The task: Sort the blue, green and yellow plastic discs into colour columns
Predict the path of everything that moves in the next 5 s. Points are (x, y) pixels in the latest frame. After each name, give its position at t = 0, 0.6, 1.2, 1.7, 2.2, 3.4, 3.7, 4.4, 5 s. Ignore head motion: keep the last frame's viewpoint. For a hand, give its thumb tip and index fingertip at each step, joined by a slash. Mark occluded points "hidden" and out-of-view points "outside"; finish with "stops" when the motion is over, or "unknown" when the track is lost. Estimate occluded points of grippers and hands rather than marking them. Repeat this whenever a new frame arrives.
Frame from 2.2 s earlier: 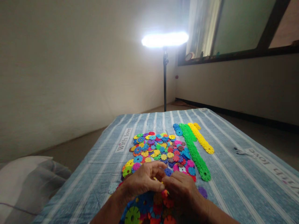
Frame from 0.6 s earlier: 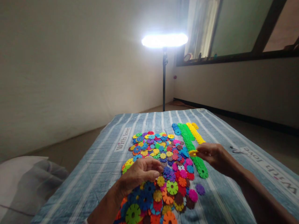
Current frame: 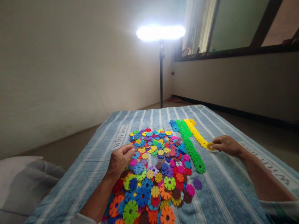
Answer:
left hand: (136, 150)/(135, 149) (136, 150)/(135, 150) (136, 151)/(136, 151) (138, 153)/(138, 153) (148, 152)/(150, 153) (162, 142)/(164, 142) (171, 138)/(173, 134) (161, 143)/(164, 141) (157, 149)/(158, 147)
right hand: (213, 146)/(214, 150) (208, 144)/(206, 144) (207, 142)/(206, 140) (169, 181)/(169, 185) (161, 197)/(159, 196) (160, 194)/(162, 199) stops

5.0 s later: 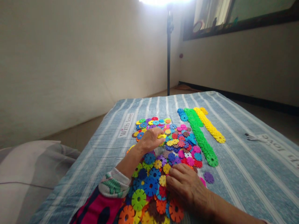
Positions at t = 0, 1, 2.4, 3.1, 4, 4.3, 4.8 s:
yellow plastic disc: (162, 136) (161, 140) (183, 153) (222, 137) (220, 141) stops
left hand: (163, 139)/(164, 136) (160, 144)/(165, 136) (183, 158)/(188, 144) (157, 137)/(157, 133) (135, 132)/(135, 133) (132, 132)/(132, 134) (131, 131)/(131, 132)
right hand: (168, 184)/(171, 190) (167, 185)/(170, 190) (184, 152)/(185, 151) (226, 136)/(219, 134) (197, 147)/(195, 147) (177, 156)/(177, 160) (155, 145)/(156, 145)

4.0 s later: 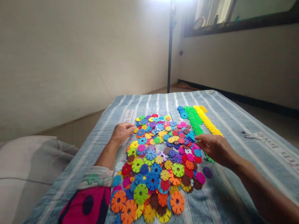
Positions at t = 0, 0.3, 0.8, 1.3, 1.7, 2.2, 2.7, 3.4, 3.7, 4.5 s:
green plastic disc: (157, 141) (157, 141) (161, 140) (164, 139) (167, 138) (177, 127) (202, 120) (197, 119) hidden hidden
right hand: (197, 143)/(195, 144) (178, 152)/(178, 156) (155, 141)/(156, 142) unknown

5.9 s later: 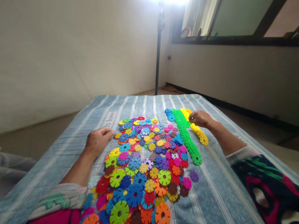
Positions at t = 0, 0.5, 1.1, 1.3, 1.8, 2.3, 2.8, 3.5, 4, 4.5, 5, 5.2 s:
green plastic disc: hidden hidden hidden (146, 148) (153, 144) (152, 139) (168, 140) (195, 144) (199, 158) (199, 163) hidden hidden
right hand: (191, 122)/(189, 123) (190, 124)/(187, 123) (153, 144)/(152, 146) (149, 149)/(149, 150) (156, 149)/(155, 143) (151, 146)/(155, 141) (156, 137)/(158, 142) (194, 143)/(197, 145) (199, 157)/(201, 159) (190, 157)/(192, 159) (164, 167)/(163, 163) (157, 157)/(157, 158)

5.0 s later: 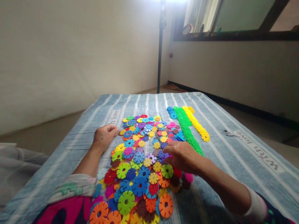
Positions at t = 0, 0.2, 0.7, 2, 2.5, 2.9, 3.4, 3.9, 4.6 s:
green plastic disc: hidden hidden hidden (156, 151) (183, 138) (201, 155) (201, 159) stops
right hand: (166, 160)/(165, 158) (160, 152)/(160, 152) (160, 158)/(160, 159) (162, 149)/(158, 151) (185, 136)/(184, 139) (202, 152)/(202, 158) (202, 153)/(198, 152) (165, 167)/(165, 173) (153, 167)/(154, 168)

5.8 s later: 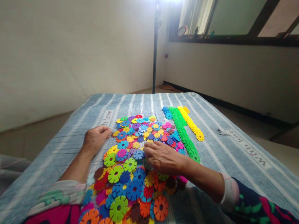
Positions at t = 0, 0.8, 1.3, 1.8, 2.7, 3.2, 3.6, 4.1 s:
green plastic disc: (148, 164) (196, 157) (197, 162) (197, 162) (197, 162) hidden hidden hidden
right hand: (147, 161)/(151, 164) (199, 152)/(205, 160) (198, 153)/(198, 159) unknown

